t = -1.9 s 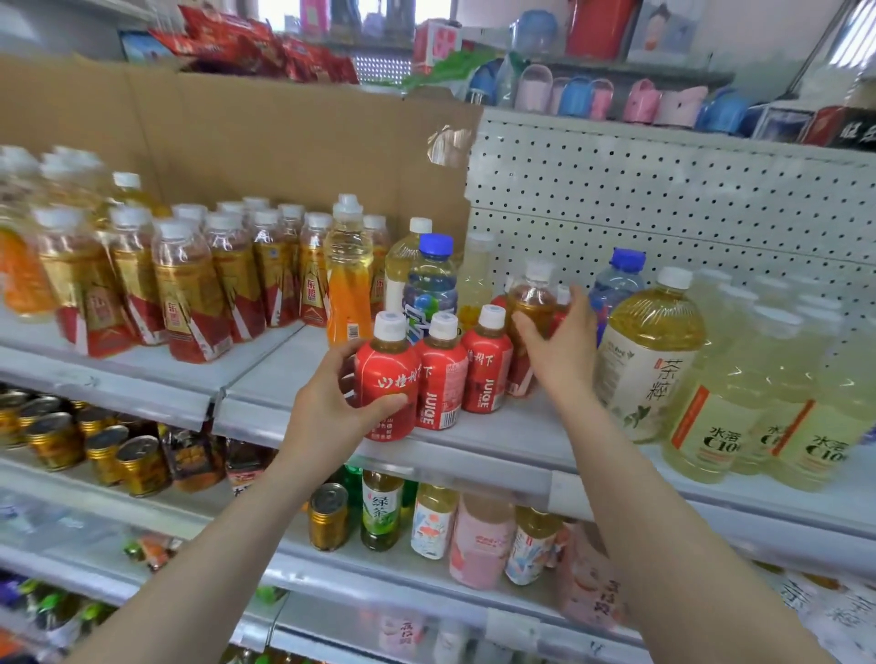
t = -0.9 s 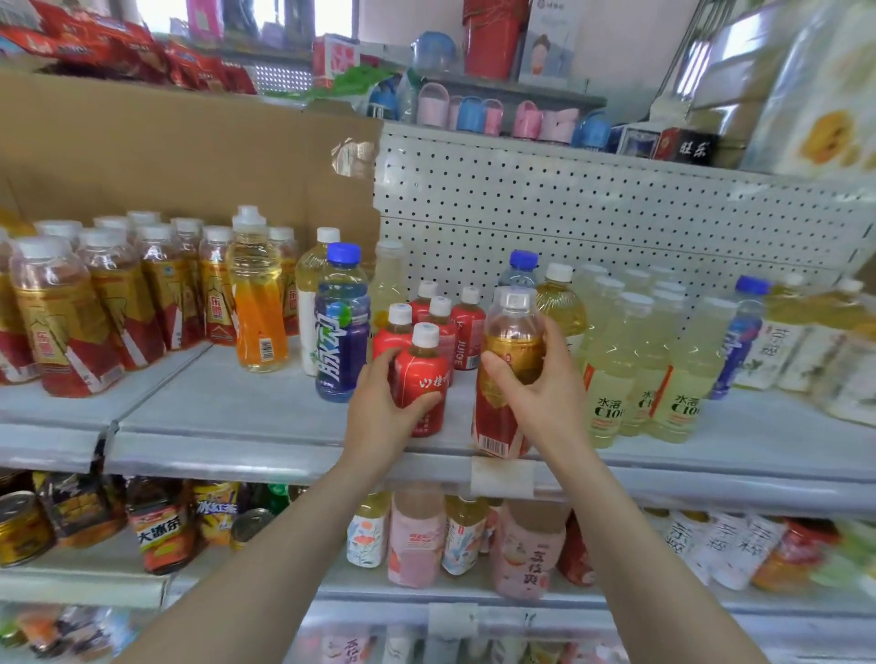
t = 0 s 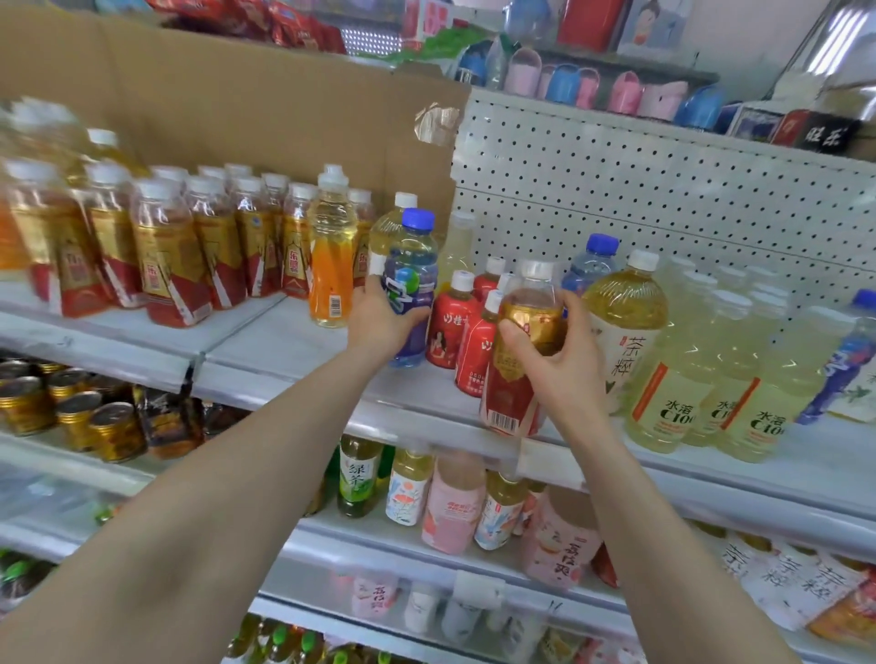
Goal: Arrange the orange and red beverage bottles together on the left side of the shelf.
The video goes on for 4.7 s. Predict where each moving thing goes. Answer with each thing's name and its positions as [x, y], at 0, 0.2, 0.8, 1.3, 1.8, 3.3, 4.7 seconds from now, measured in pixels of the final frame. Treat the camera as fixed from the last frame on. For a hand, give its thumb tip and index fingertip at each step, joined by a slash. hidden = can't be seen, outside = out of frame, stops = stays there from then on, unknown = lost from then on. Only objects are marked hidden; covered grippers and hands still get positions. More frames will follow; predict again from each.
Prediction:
gold and red energy drink bottle: [524, 352] [503, 348] [247, 280] [205, 268] stops
blue drink bottle with lime label: [409, 288] [380, 277] outside outside outside outside outside
orange sports drink bottle: [331, 249] [331, 249] [331, 249] [331, 249] [323, 243] outside outside
left hand: [426, 308]/[389, 283] [406, 298]/[374, 274] [89, 307]/[69, 276] [39, 304]/[27, 277] [92, 286]/[89, 263] outside outside
right hand: [503, 322]/[548, 287] [485, 320]/[524, 286] [213, 253]/[271, 217] [175, 245]/[228, 210] [282, 235]/[341, 214] outside outside

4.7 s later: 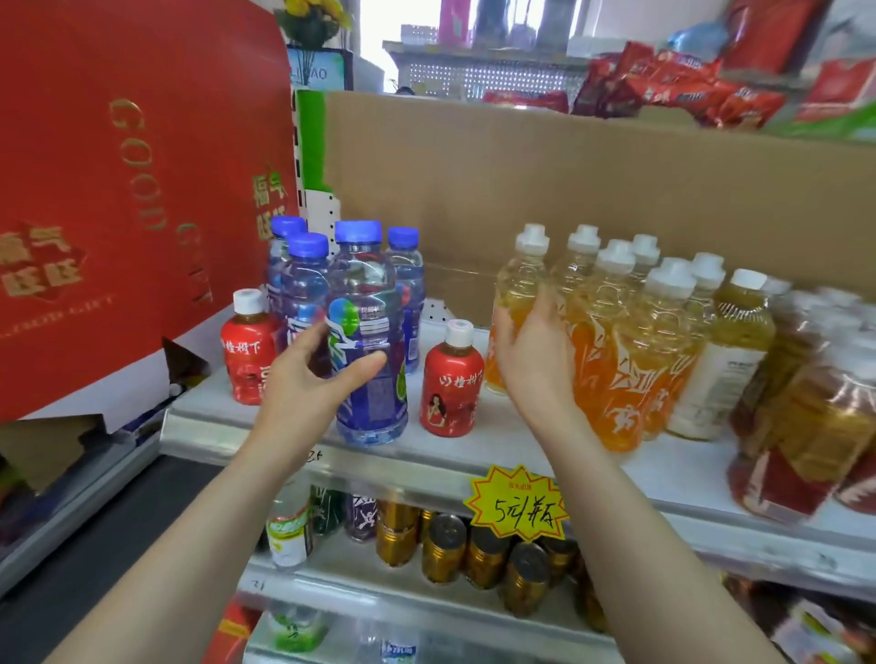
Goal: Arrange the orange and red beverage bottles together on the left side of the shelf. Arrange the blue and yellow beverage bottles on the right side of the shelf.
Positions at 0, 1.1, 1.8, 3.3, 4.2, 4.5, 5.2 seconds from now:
blue drink bottle with lime label: [365, 334] [531, 346] [538, 338] [538, 338] hidden hidden hidden
orange sports drink bottle: [517, 309] [517, 284] [517, 284] hidden hidden hidden hidden
small red juice bottle: [452, 382] [603, 362] [426, 382] outside outside outside outside
small red juice bottle: [252, 350] [252, 350] [252, 344] outside outside outside outside
left hand: [382, 352]/[354, 316] [548, 374]/[521, 330] [273, 361]/[216, 320] outside outside outside outside
right hand: [499, 308]/[545, 281] [585, 338]/[625, 306] [408, 365]/[439, 337] outside outside outside outside

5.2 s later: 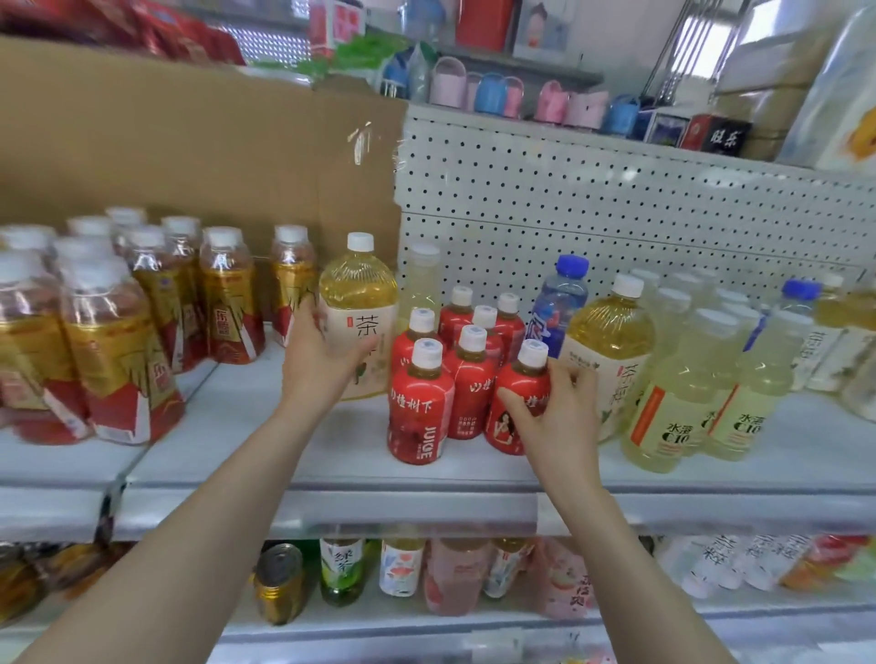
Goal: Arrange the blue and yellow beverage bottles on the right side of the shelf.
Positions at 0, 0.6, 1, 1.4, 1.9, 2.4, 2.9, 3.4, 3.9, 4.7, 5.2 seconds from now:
large tea bottle with white label: [357, 318] [324, 343] [291, 342] [238, 348] [236, 347] [280, 344] [656, 480] [786, 438] [757, 411] outside outside
pale yellow C100 bottle: [422, 285] [417, 293] [375, 317] [327, 348] [324, 358] [411, 391] outside outside [773, 377] stops
blue drink bottle with peach label: [791, 304] [791, 304] [791, 304] [791, 304] [791, 304] [791, 304] [791, 304] [791, 304] [791, 304] [791, 304] [775, 342]
left hand: [378, 335]/[323, 296] [325, 358]/[290, 321] [290, 357]/[247, 321] [243, 375]/[183, 335] [252, 398]/[181, 331] [290, 416]/[231, 337] [715, 580]/[628, 478] [845, 516]/[757, 421] [821, 469]/[748, 399] outside [799, 352]/[757, 321]
right hand: [503, 387]/[537, 356] [411, 278]/[440, 253] [354, 257]/[382, 246] [301, 273]/[345, 271] [282, 364]/[336, 342] [376, 399]/[413, 375] outside outside [768, 386]/[765, 364] outside outside

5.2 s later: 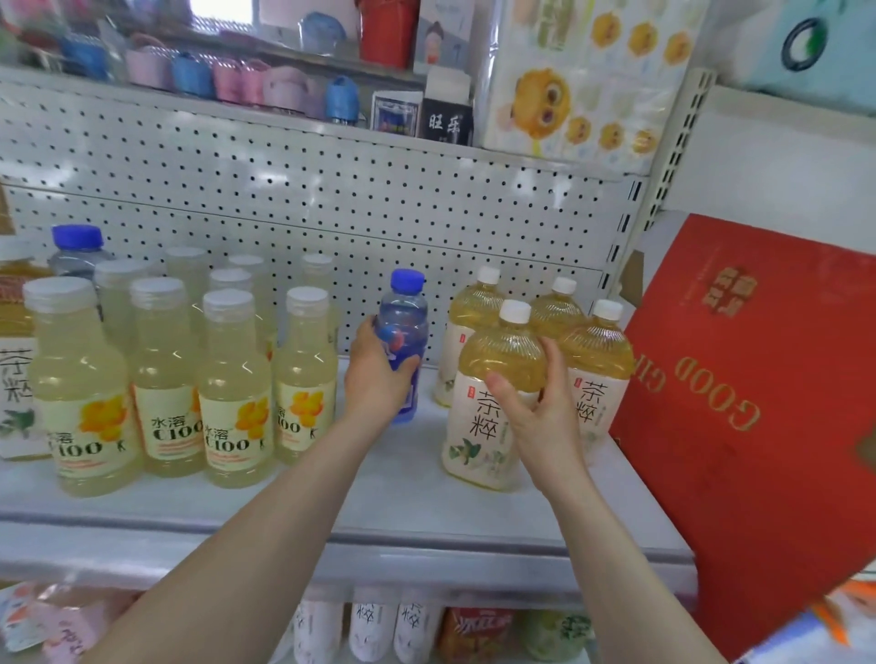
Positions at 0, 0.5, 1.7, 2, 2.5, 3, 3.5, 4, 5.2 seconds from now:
large tea bottle with white label: [493, 397] [481, 371] [452, 372] [452, 372] [452, 372] hidden hidden hidden hidden
blue drink bottle with peach label: [401, 345] [404, 376] outside outside outside outside [54, 405] [113, 401] outside
large tea bottle with white label: [16, 353] [16, 353] [16, 353] outside outside outside [360, 397] [406, 384] [246, 369]
blue drink bottle with peach label: [78, 257] [78, 257] [78, 257] [78, 257] [78, 257] [78, 257] [78, 257] [78, 257] [73, 313]
left hand: [418, 357]/[379, 319] [425, 384]/[388, 345] outside outside outside outside [48, 428]/[75, 356] [113, 421]/[122, 354] outside
right hand: [488, 372]/[533, 329] [473, 341]/[523, 307] outside outside/[32, 267] outside outside [345, 337]/[429, 299] [403, 345]/[469, 311] [41, 287]/[120, 266]

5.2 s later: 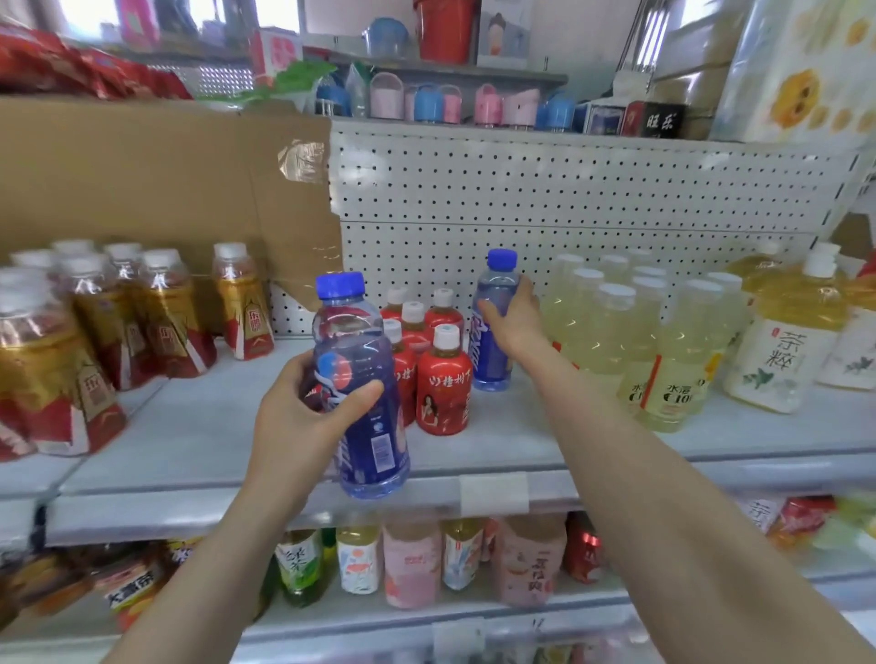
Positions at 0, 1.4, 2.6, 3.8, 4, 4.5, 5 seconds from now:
blue drink bottle with peach label: [359, 386] outside outside outside outside outside outside
blue drink bottle with peach label: [494, 319] outside outside outside stops
left hand: [374, 386]/[336, 349] outside outside outside outside outside outside
right hand: [482, 300]/[517, 277] outside outside outside outside outside outside

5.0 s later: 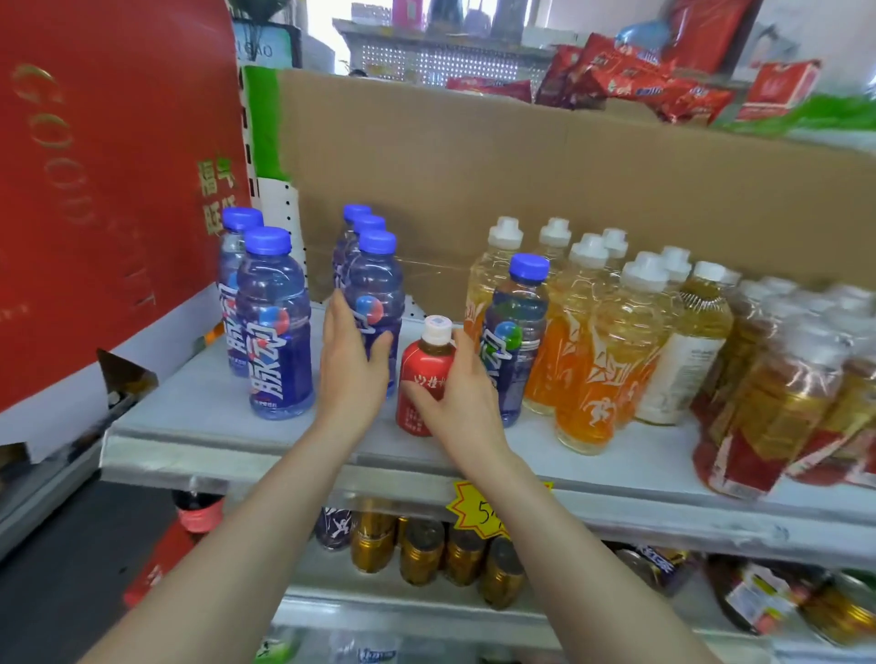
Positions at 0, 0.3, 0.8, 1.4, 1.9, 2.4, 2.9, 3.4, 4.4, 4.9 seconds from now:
blue drink bottle with lime label: [513, 340] [513, 340] [496, 338] [355, 342] [375, 332] stops
small red juice bottle: [427, 376] [501, 365] [575, 396] [509, 377] [641, 437] outside outside outside outside outside
left hand: [383, 332]/[344, 286] [419, 322]/[402, 286] [520, 369]/[481, 317] [384, 370]/[328, 320] [412, 422]/[374, 358] [830, 447]/[831, 392] outside outside outside outside
right hand: [404, 381]/[447, 324] [479, 360]/[524, 306] [545, 387]/[577, 334] [478, 374]/[512, 317] [600, 425]/[649, 367] outside outside outside outside outside

